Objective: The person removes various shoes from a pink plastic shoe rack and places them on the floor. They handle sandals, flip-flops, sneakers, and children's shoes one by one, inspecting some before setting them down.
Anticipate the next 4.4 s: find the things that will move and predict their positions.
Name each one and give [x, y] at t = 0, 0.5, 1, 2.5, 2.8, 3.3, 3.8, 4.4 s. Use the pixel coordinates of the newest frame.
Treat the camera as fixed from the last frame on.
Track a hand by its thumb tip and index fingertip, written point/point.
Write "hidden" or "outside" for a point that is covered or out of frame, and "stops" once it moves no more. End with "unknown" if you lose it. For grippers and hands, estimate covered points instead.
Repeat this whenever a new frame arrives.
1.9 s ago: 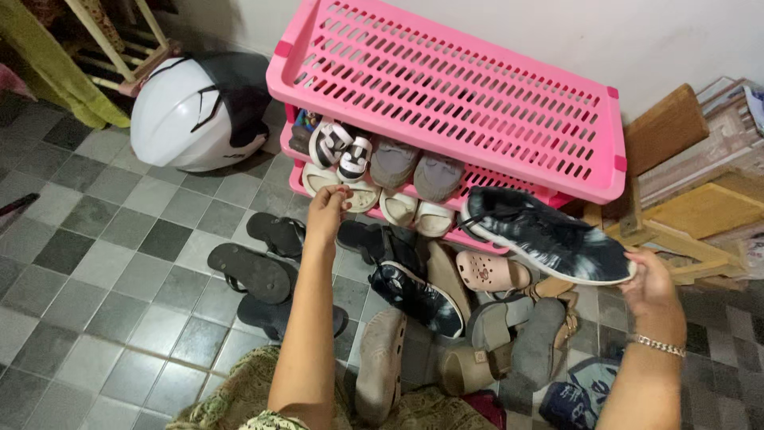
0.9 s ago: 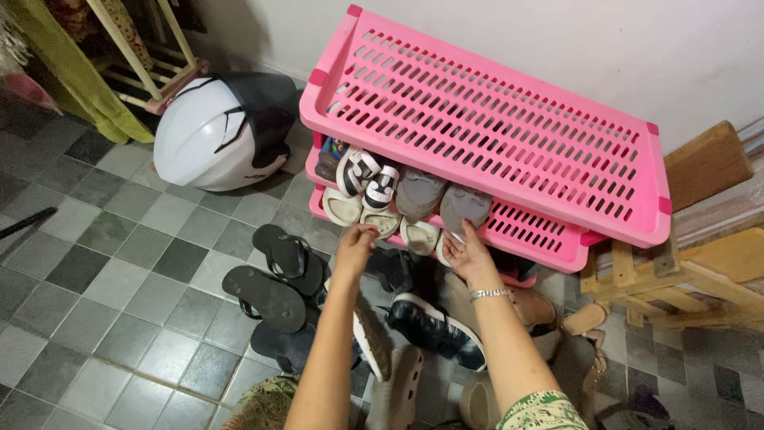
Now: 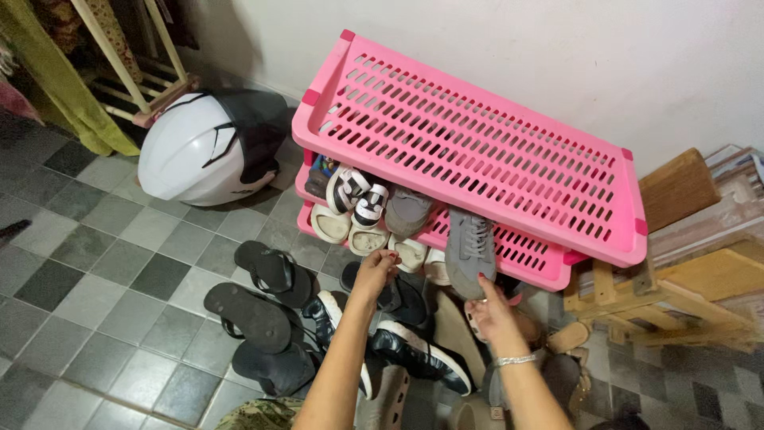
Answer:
gray lace-up sneaker: [470, 253] [508, 258] [396, 301] [310, 305] stops
gray lace-up sneaker: [407, 211] [407, 211] [407, 211] [440, 228] [473, 243] [405, 287] [291, 271] [234, 276]
left hand: [390, 257]/[397, 255] [326, 245]/[333, 241] [312, 248]/[319, 244] [310, 239]/[318, 235] [312, 238]/[320, 234] [283, 240]/[289, 236] [274, 241]/[280, 237] [294, 243]/[300, 240]
right hand: [480, 278]/[479, 280] [575, 292]/[572, 277] [441, 302]/[439, 291] [465, 248]/[459, 257] [521, 268]/[520, 267] [482, 285]/[485, 278] [371, 296]/[369, 297] [417, 208]/[415, 204]

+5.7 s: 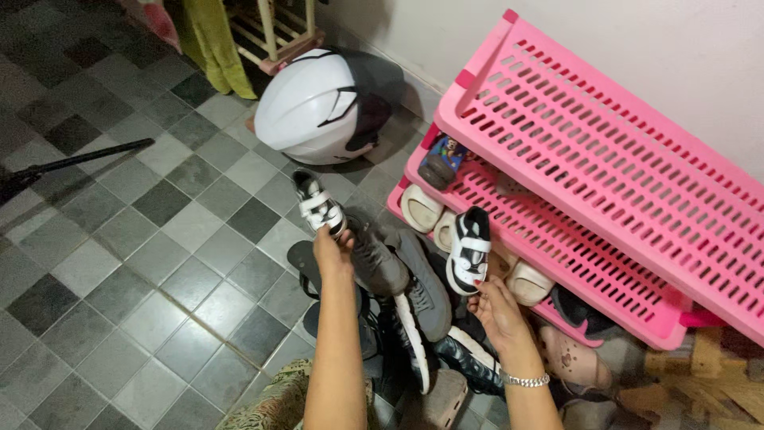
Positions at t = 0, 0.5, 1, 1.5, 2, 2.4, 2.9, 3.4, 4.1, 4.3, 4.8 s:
black and white toddler sneaker: [318, 204] [278, 228] [241, 243] stops
black and white toddler sneaker: [469, 251] [406, 271] [418, 254] [423, 244] [423, 251] [430, 259] [436, 265] [439, 269] [445, 269] [449, 270] [447, 277]
left hand: [324, 225]/[332, 223] [284, 240]/[293, 242] [375, 233]/[378, 228] [421, 275]/[420, 245] [398, 261]/[419, 257] [404, 267]/[427, 259] [407, 273]/[433, 262] [409, 274]/[437, 260] [414, 276]/[444, 259] [419, 277]/[442, 259] [427, 275]/[433, 272]
right hand: [480, 284]/[480, 281] [430, 294]/[428, 286] [436, 283]/[433, 273] [432, 283]/[434, 264] [452, 270]/[451, 263] [462, 274]/[452, 276] [463, 287]/[457, 285] [466, 292]/[459, 291] [471, 297]/[466, 297] [475, 298]/[469, 298] [473, 298]/[485, 286]

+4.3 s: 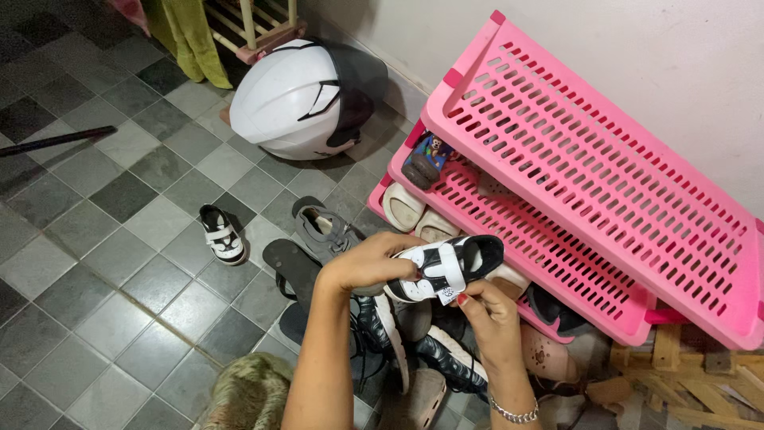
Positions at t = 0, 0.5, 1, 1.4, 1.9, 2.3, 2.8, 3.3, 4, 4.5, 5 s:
black and white toddler sneaker: [444, 269] [445, 274] [449, 288] [437, 301] [399, 284] [390, 252] [358, 246] [372, 269] [283, 239] [282, 203] [282, 203]
left hand: [409, 275]/[431, 259] [418, 274]/[423, 271] [417, 278]/[424, 280] [413, 282]/[428, 276] [405, 283]/[425, 248] [403, 269]/[405, 216] [379, 260]/[386, 222] [385, 278]/[398, 240] [298, 244]/[287, 243] [335, 218]/[325, 207] [369, 244]/[357, 228]
right hand: [462, 298]/[456, 298] [462, 298]/[475, 286] [473, 299]/[482, 291] [471, 302]/[477, 294] [456, 291]/[460, 284] [428, 290]/[429, 280] [406, 307]/[407, 290] [419, 283]/[419, 280] [407, 298]/[406, 289] [416, 282]/[416, 270] [509, 200]/[511, 199]

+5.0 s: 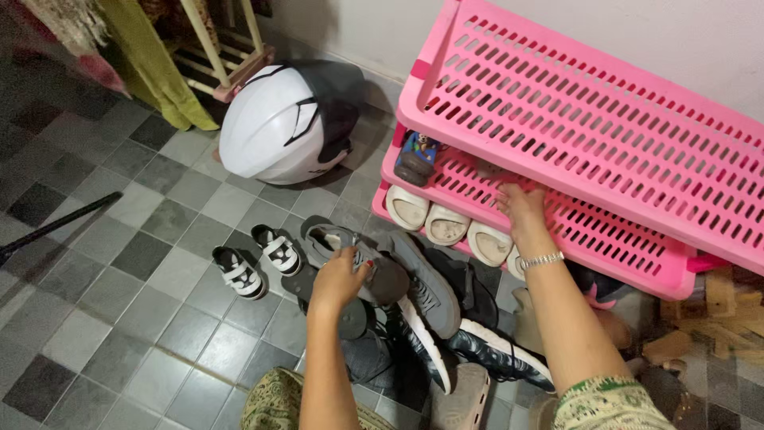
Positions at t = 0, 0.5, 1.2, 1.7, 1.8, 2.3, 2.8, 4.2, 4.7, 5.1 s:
small gray clog: [492, 170] [484, 190] [347, 221] [297, 221] [305, 218] [313, 212] [299, 220] [297, 247] [286, 247] [268, 253]
left hand: [368, 264]/[354, 249] [389, 261]/[378, 242] [348, 229]/[355, 227] [304, 232]/[312, 229] [313, 231]/[323, 229] [325, 232]/[329, 232] [335, 239]/[334, 230] [383, 269]/[376, 233] [378, 275]/[373, 233] [373, 272]/[366, 232]
right hand: [505, 184]/[507, 183] [500, 210]/[503, 204] [461, 240]/[454, 233] [477, 181]/[478, 172] [468, 177]/[475, 154] [460, 163]/[467, 152] [493, 135]/[490, 138] [450, 273]/[441, 257] [441, 280]/[435, 250] [439, 276]/[432, 258]

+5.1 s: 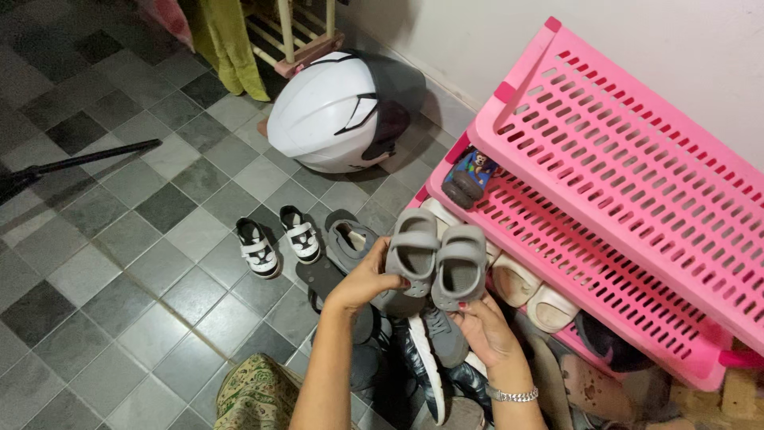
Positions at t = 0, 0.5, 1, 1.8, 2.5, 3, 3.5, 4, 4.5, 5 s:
small gray clog: [413, 252] [342, 237] [292, 313] stops
small gray clog: [460, 266] [421, 275] [423, 273] [323, 263] [314, 262] stops
blue cartoon sock shoe: [462, 177] [462, 177] [462, 177] [462, 177] [462, 177] [459, 226] [411, 262] [398, 270] [381, 259] [351, 247]
blue cartoon sock shoe: [475, 183] [475, 183] [475, 183] [475, 183] [475, 183] [480, 223] [449, 259] [447, 252] [439, 253] [426, 258]
left hand: [405, 283]/[406, 242] [338, 246]/[346, 249] [373, 248]/[381, 248] [334, 262]/[326, 265] [367, 244]/[379, 238] [390, 244]/[404, 240] [398, 247]/[406, 238] [398, 249]/[405, 233] [360, 230]/[398, 238] [339, 241]/[352, 238]
right hand: [466, 304]/[462, 285] [439, 297]/[428, 294] [439, 297]/[430, 295] [434, 304]/[426, 297] [473, 220]/[491, 197] [461, 268]/[477, 244] [444, 308]/[460, 284] [453, 302]/[468, 278] [449, 302]/[464, 279] [446, 305]/[457, 278]

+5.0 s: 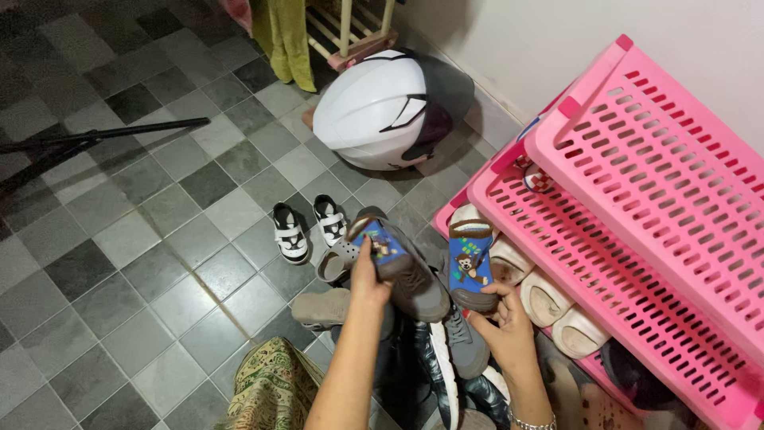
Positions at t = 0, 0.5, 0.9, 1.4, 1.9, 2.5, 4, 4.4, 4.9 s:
blue cartoon sock shoe: [381, 245] [284, 263] [276, 298] stops
blue cartoon sock shoe: [470, 265] [444, 268] [447, 266] [355, 248] [300, 272] stops
red checkered toddler shoe: [537, 178] [537, 178] [537, 178] [537, 178] [537, 178] [537, 178] [452, 262] [449, 266] [461, 291]
left hand: [366, 237]/[378, 236] [322, 251]/[283, 243] [434, 268]/[430, 247] [347, 252]/[332, 238] [378, 258]/[362, 237] [400, 270]/[392, 246] [436, 258]/[449, 251] [434, 255]/[445, 244] [457, 274]/[462, 270]
right hand: [469, 315]/[484, 289] [451, 317]/[460, 293] [442, 314]/[457, 289] [448, 312]/[455, 290] [475, 294]/[472, 282] [513, 207]/[528, 181] [460, 315]/[456, 303] [489, 318]/[490, 305] [480, 296]/[482, 279]

